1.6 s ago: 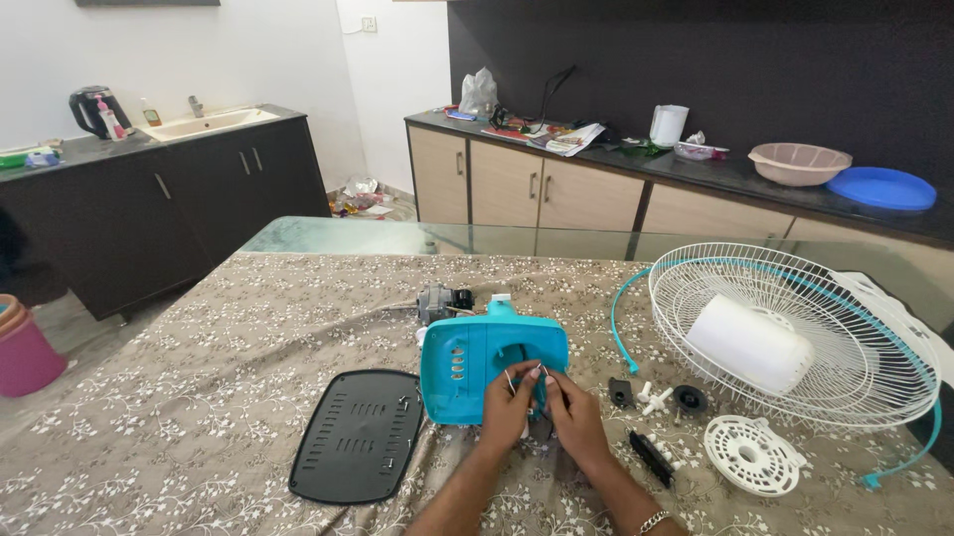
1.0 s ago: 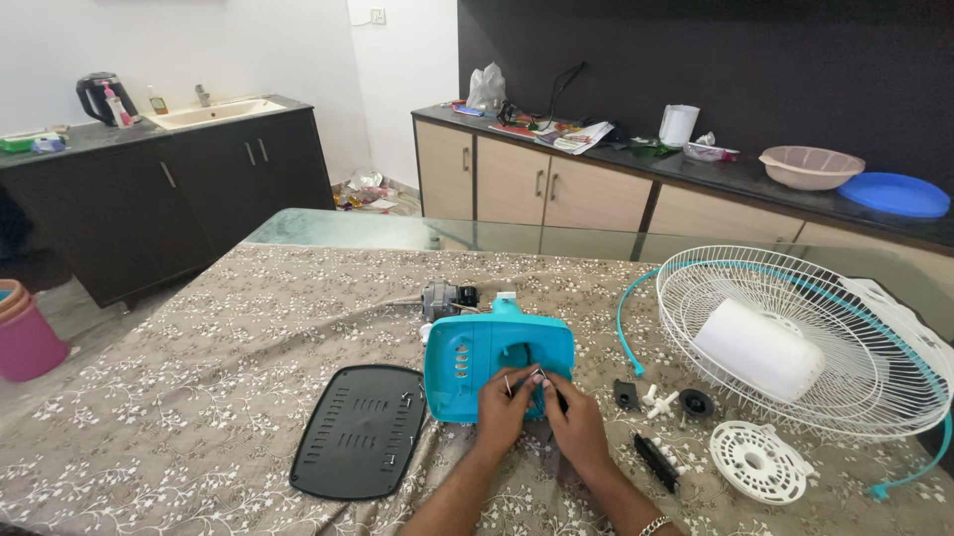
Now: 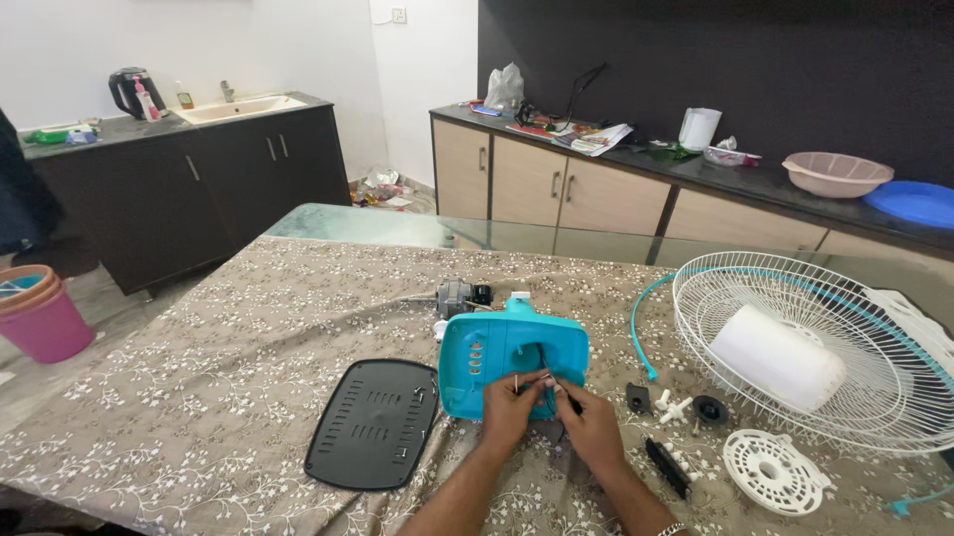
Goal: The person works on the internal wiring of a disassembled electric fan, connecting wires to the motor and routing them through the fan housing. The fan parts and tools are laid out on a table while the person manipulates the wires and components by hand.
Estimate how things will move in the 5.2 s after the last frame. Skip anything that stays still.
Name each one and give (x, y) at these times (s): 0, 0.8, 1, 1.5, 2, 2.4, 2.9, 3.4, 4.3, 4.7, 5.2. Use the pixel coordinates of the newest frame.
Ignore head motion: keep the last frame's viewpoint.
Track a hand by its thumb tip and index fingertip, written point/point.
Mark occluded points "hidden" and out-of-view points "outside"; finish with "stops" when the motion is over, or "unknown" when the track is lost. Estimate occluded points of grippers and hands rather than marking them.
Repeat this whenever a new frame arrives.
left hand: (545, 384)/(547, 372) (547, 386)/(549, 375) (548, 385)/(548, 374) (545, 382)/(546, 374) (544, 384)/(549, 373) (543, 380)/(538, 372) (546, 385)/(548, 372) (548, 386)/(550, 370) (542, 381)/(545, 368) (525, 367)/(528, 362) (551, 387)/(552, 376)
right hand: (556, 394)/(554, 380) (557, 395)/(554, 383) (566, 387)/(561, 378) (558, 392)/(553, 384) (559, 391)/(556, 382) (569, 384)/(562, 379) (572, 386)/(570, 376) (560, 392)/(560, 383) (568, 387)/(574, 370) (557, 389)/(565, 378) (555, 396)/(552, 390)

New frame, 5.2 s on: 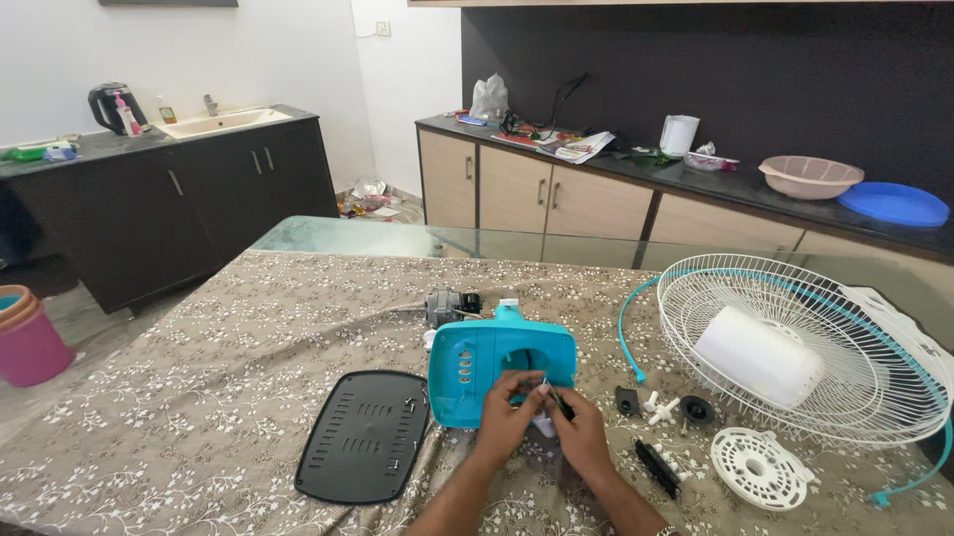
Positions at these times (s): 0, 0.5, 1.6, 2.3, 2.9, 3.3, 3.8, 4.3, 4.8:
green-handled screwdriver: (566, 409) (571, 410) (566, 414) (569, 413) (585, 401) (573, 394) (599, 370) (611, 395) (628, 397)
left hand: (540, 391)/(542, 381) (532, 380)/(534, 374) (537, 392)/(538, 379) (537, 390)/(541, 377) (524, 376)/(523, 364) (539, 388)/(543, 380) (559, 408)/(555, 409) (559, 437)/(567, 427) (559, 450)/(565, 442)
right hand: (545, 400)/(542, 395) (556, 393)/(544, 392) (550, 398)/(541, 395) (550, 398)/(545, 391) (590, 380)/(576, 377) (568, 389)/(558, 385) (599, 377)/(597, 350) (612, 380)/(602, 360) (626, 377)/(606, 388)

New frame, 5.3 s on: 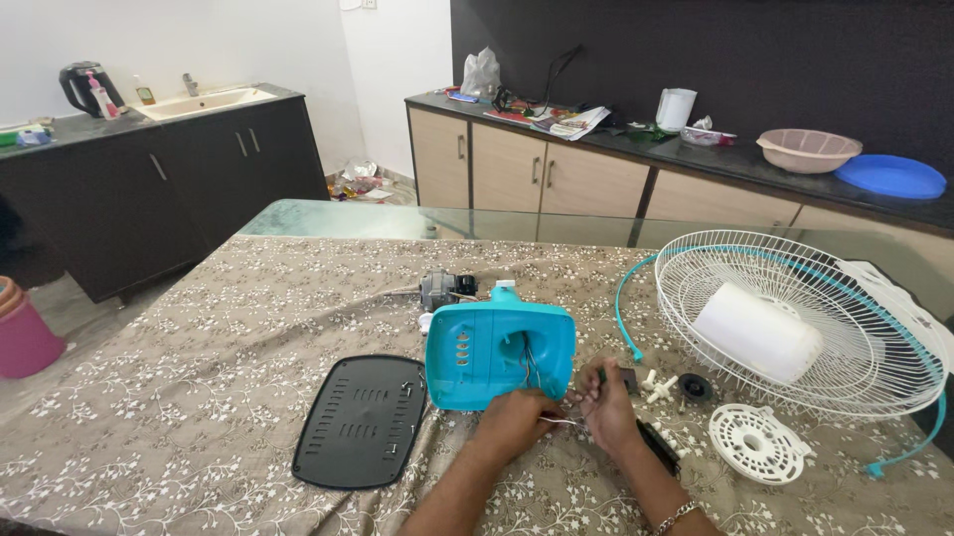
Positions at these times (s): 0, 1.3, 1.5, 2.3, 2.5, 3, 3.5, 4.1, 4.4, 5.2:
green-handled screwdriver: (601, 380) (582, 384) hidden hidden hidden hidden hidden (588, 385) (609, 374) (580, 383)
left hand: (556, 426)/(558, 417) (555, 426)/(558, 415) (555, 425)/(557, 414) (553, 427)/(558, 416) (552, 426)/(555, 414) (552, 424)/(556, 416) (552, 427)/(559, 416) (552, 419)/(556, 409) (556, 420)/(560, 410) (538, 380)/(535, 375)
right hand: (617, 356)/(598, 382) (588, 362)/(583, 391) (586, 365)/(583, 392) (577, 365)/(576, 392) (578, 358)/(577, 387) (571, 366)/(574, 395) (575, 365)/(577, 395) (598, 363)/(590, 394) (621, 356)/(605, 382) (554, 377)/(551, 365)

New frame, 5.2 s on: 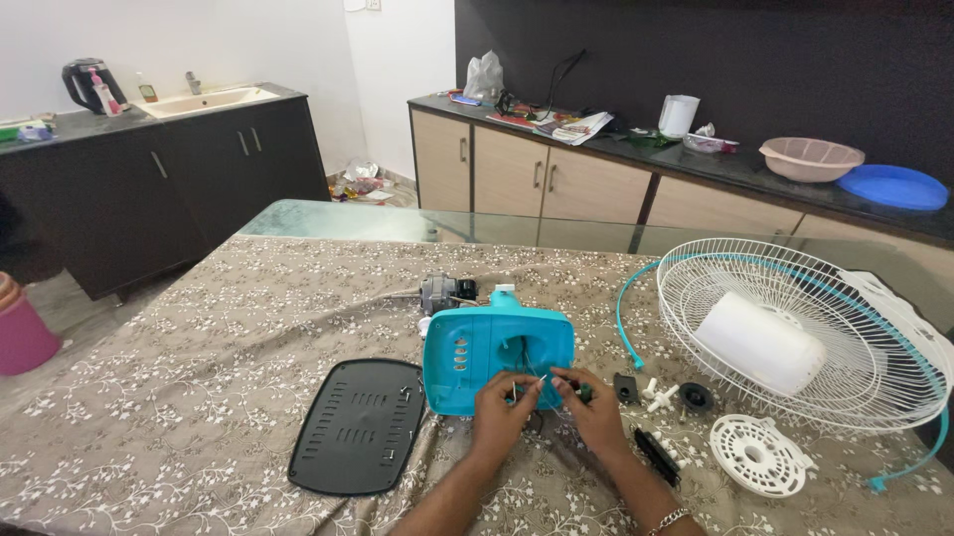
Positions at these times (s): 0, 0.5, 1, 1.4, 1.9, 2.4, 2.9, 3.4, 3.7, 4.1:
green-handled screwdriver: (581, 390) (569, 396) (562, 395) (573, 387) (610, 383) (604, 381) (605, 379) hidden hidden hidden
left hand: (539, 386)/(537, 382) (537, 388)/(535, 376) (540, 390)/(537, 381) (542, 389)/(546, 382) (533, 391)/(544, 378) (562, 437)/(561, 426) (558, 428)/(556, 423) stops
right hand: (556, 384)/(553, 371) (549, 388)/(547, 365) (557, 401)/(554, 374) (561, 378)/(562, 372) (596, 367)/(587, 368) (616, 367)/(600, 390) (628, 365)/(604, 381) (594, 369)/(577, 391) (590, 367)/(578, 390) (583, 369)/(578, 395)

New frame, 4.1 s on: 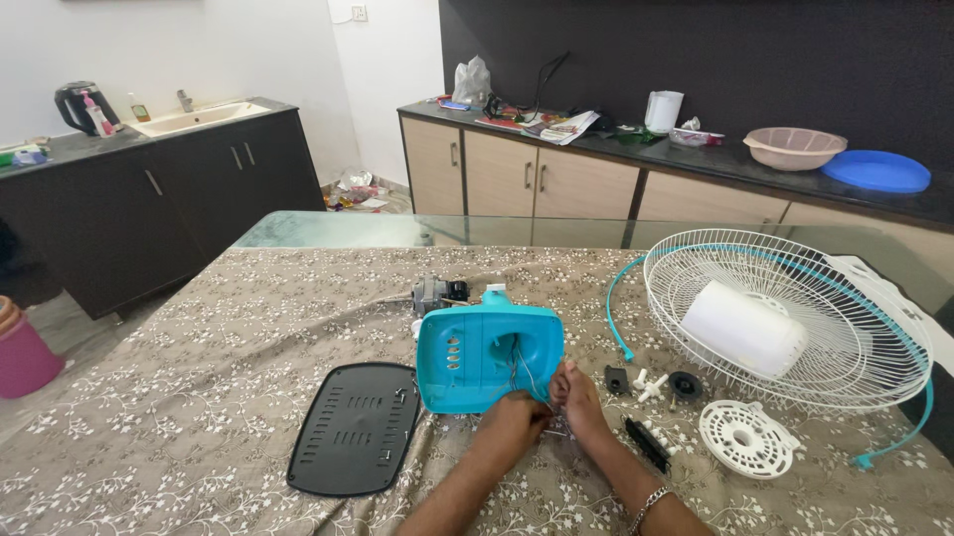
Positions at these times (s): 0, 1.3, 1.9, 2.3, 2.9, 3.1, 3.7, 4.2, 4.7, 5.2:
left hand: (546, 423)/(546, 417) (540, 418)/(546, 410) (539, 375)/(537, 367) (546, 403)/(546, 396) (549, 419)/(550, 417) stops
right hand: (574, 363)/(570, 389) (592, 365)/(579, 390) (557, 370)/(553, 369) (593, 355)/(581, 375) (583, 357)/(572, 379) (580, 356)/(569, 378) (574, 358)/(564, 380) (571, 356)/(563, 380) (561, 363)/(558, 386) (580, 358)/(575, 382)

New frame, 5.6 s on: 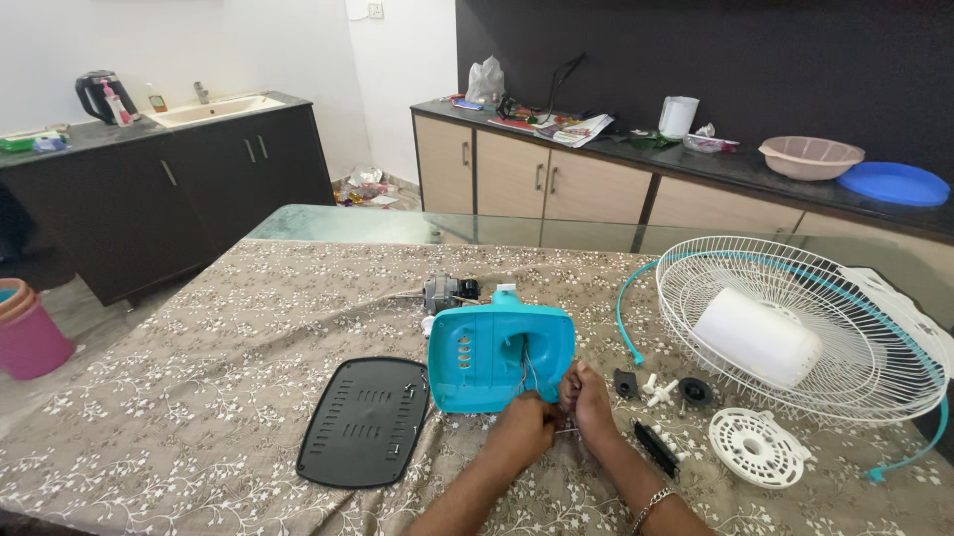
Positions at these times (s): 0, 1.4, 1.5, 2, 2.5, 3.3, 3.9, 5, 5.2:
left hand: (550, 425)/(558, 418) (552, 422)/(556, 416) (550, 423)/(557, 415) (550, 422)/(554, 417) (550, 424)/(553, 416) (556, 413)/(551, 408) (540, 385)/(541, 374) (540, 389)/(537, 379) (537, 388)/(537, 381)
right hand: (585, 361)/(579, 387) (577, 365)/(577, 389) (577, 365)/(577, 389) (574, 366)/(574, 392) (561, 367)/(566, 393) (584, 373)/(579, 395) (568, 373)/(562, 359) (553, 384)/(552, 378) (553, 381)/(550, 384)

